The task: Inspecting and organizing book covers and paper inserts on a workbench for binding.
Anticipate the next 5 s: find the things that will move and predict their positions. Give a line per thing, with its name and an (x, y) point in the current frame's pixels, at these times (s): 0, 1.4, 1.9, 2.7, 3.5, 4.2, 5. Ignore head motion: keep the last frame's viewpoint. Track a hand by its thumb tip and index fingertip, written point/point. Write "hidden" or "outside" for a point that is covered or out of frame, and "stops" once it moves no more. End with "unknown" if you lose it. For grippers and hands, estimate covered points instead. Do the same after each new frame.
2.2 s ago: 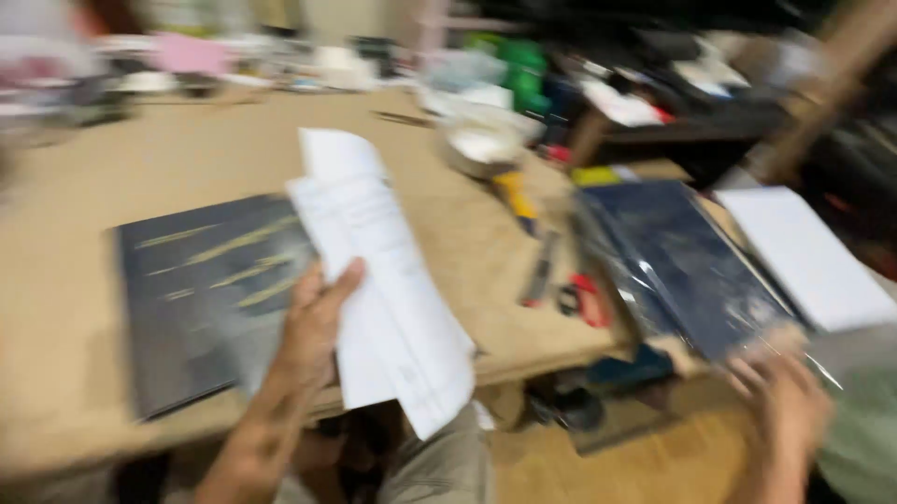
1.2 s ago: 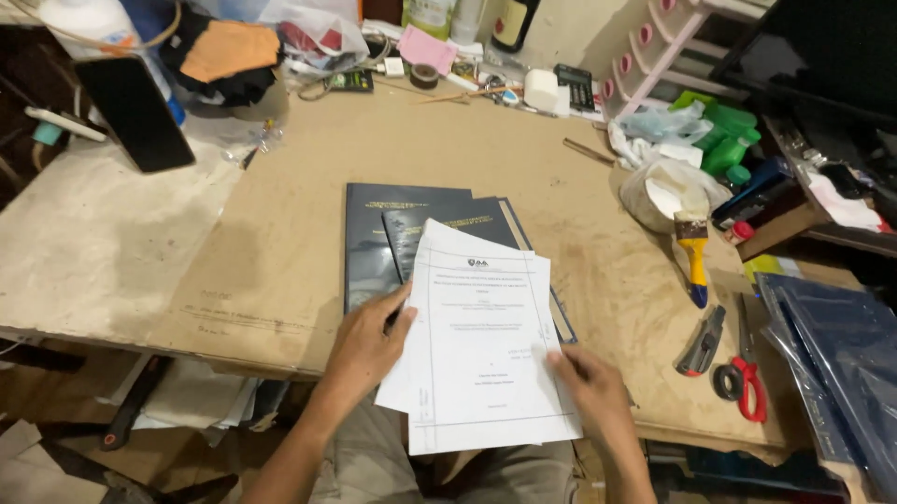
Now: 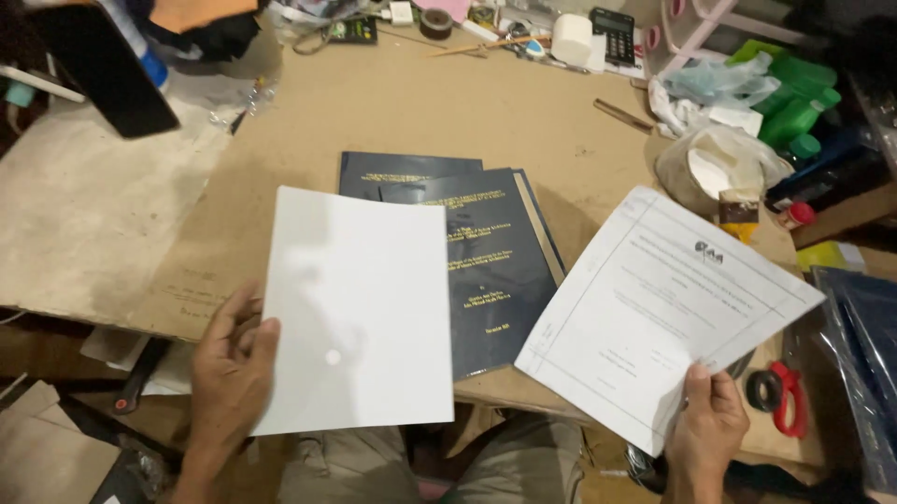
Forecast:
printed title page sheets: (656, 319) (643, 297) (643, 297) (642, 305) (624, 305) (624, 305) (642, 304)
blank white paper stack: (359, 311) (252, 292) stops
left hand: (273, 324)/(255, 284) (277, 307)/(272, 299) (283, 305)/(269, 312) (406, 399)/(410, 381) (462, 447)/(423, 466) (451, 441)/(458, 441) (460, 433)/(437, 444)
right hand: (701, 367)/(693, 364) (690, 335)/(686, 340) (691, 334)/(687, 342) (693, 340)/(687, 355) (685, 342)/(680, 334) (687, 343)/(682, 336) (690, 338)/(688, 339)

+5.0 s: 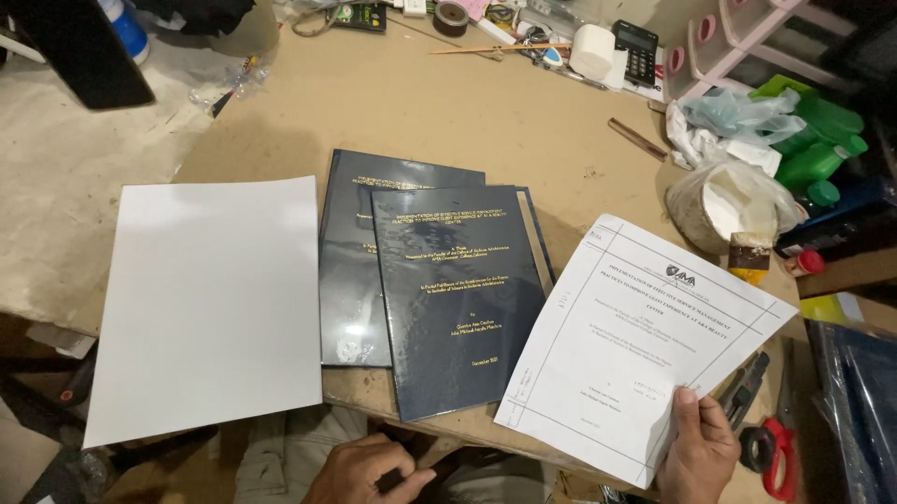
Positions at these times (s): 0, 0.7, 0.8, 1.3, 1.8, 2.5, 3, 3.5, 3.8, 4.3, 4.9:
left hand: (431, 476)/(404, 486) (416, 483)/(425, 478) (407, 475)/(422, 475) (430, 472)/(432, 466) (456, 479)/(448, 468) (413, 417)/(412, 402) (386, 398)/(391, 406) (383, 397)/(392, 407) (383, 397)/(390, 403) (362, 396)/(369, 406) (360, 395)/(366, 408)

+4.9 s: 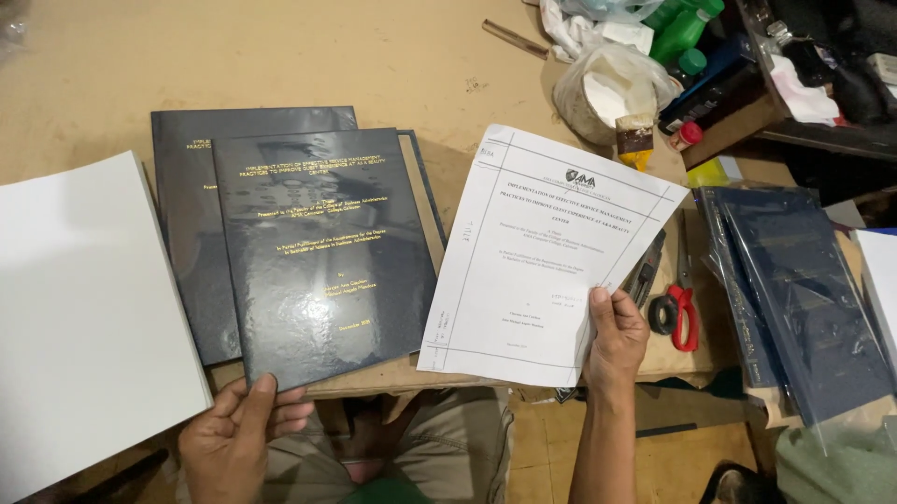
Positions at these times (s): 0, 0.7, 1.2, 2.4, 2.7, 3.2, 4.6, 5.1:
printed title page sheets: (541, 255) (542, 255) (542, 256) (548, 256) (563, 252) (559, 254) (546, 258) (563, 254)
right hand: (600, 293)/(592, 284) (600, 293)/(593, 288) (599, 293)/(593, 288) (602, 295)/(598, 294) (605, 292)/(601, 308) (602, 288)/(602, 289) (602, 295)/(597, 287) (606, 291)/(602, 298)

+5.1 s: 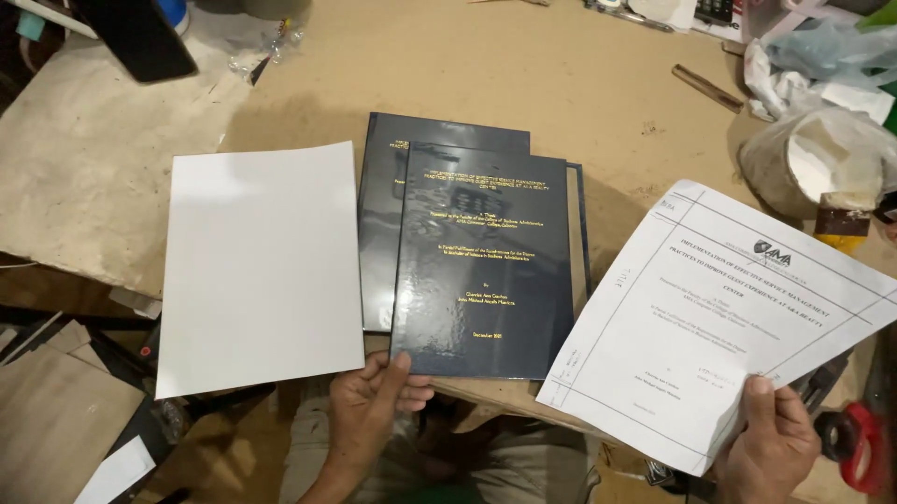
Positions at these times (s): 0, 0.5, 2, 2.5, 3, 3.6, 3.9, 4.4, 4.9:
printed title page sheets: (715, 325) (715, 324) (710, 326) (700, 327) (688, 326) (687, 326) (709, 329) stops
left hand: (408, 358)/(417, 372) (408, 358)/(416, 374) (406, 359)/(416, 370) (391, 362)/(405, 371) (409, 362)/(408, 376) (406, 365)/(407, 377) (411, 364)/(415, 380) (408, 375)/(399, 372) (411, 377)/(400, 371)

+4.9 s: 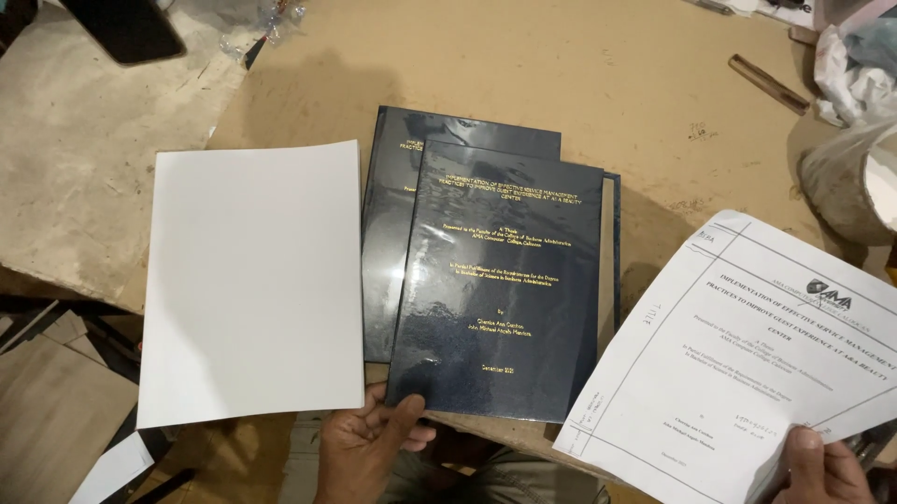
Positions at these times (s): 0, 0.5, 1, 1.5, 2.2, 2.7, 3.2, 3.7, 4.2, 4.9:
printed title page sheets: (750, 361) (750, 358) (749, 357) (747, 355) (856, 408) (887, 417) (870, 416) (860, 416) (855, 412) (846, 409)
navy gold-lettered book cover: (505, 279) (505, 279) (505, 279) (505, 279) (503, 325) (563, 335) (541, 334) (514, 331) stops
left hand: (416, 406)/(405, 394) (417, 406)/(405, 404) (418, 405)/(417, 405) (418, 404)/(425, 419) (422, 457)/(441, 451) (420, 490)/(445, 472) (418, 485)/(444, 461) (414, 478)/(435, 470) stops
right hand: (804, 429)/(791, 440) (802, 428)/(790, 436) (803, 421)/(791, 438) (803, 422)/(798, 428) (871, 490)/(895, 431) (884, 496)/outside (878, 497)/outside (874, 501)/outside (871, 495)/outside (869, 490)/outside

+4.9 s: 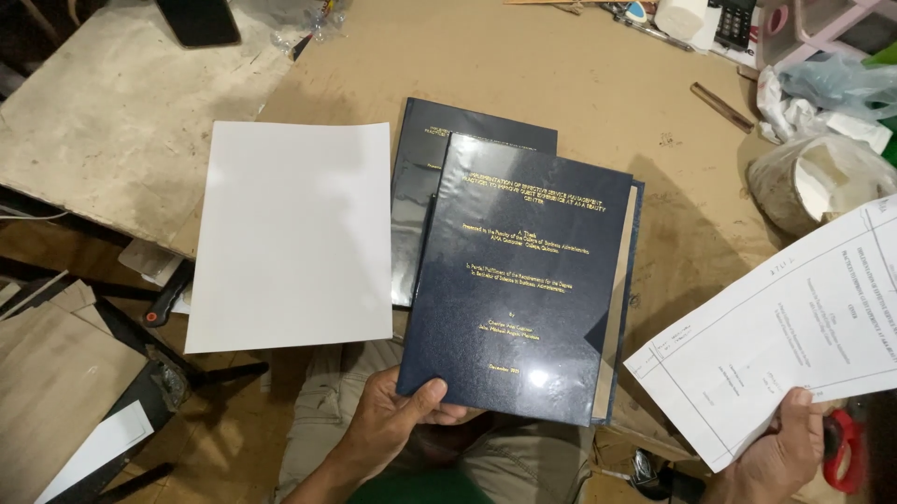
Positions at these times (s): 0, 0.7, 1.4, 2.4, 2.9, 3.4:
printed title page sheets: (782, 333) (755, 327) (681, 365) hidden hidden (554, 291)
navy gold-lettered book cover: (520, 276) (506, 273) (488, 276) stops
left hand: (442, 383)/(455, 390) (440, 374)/(456, 383) (587, 398)/(556, 291) outside (442, 280)/(400, 205) (362, 223)/(340, 190)
right hand: (799, 390)/(823, 359) (789, 387)/(792, 364) (737, 417)/(724, 424) unknown

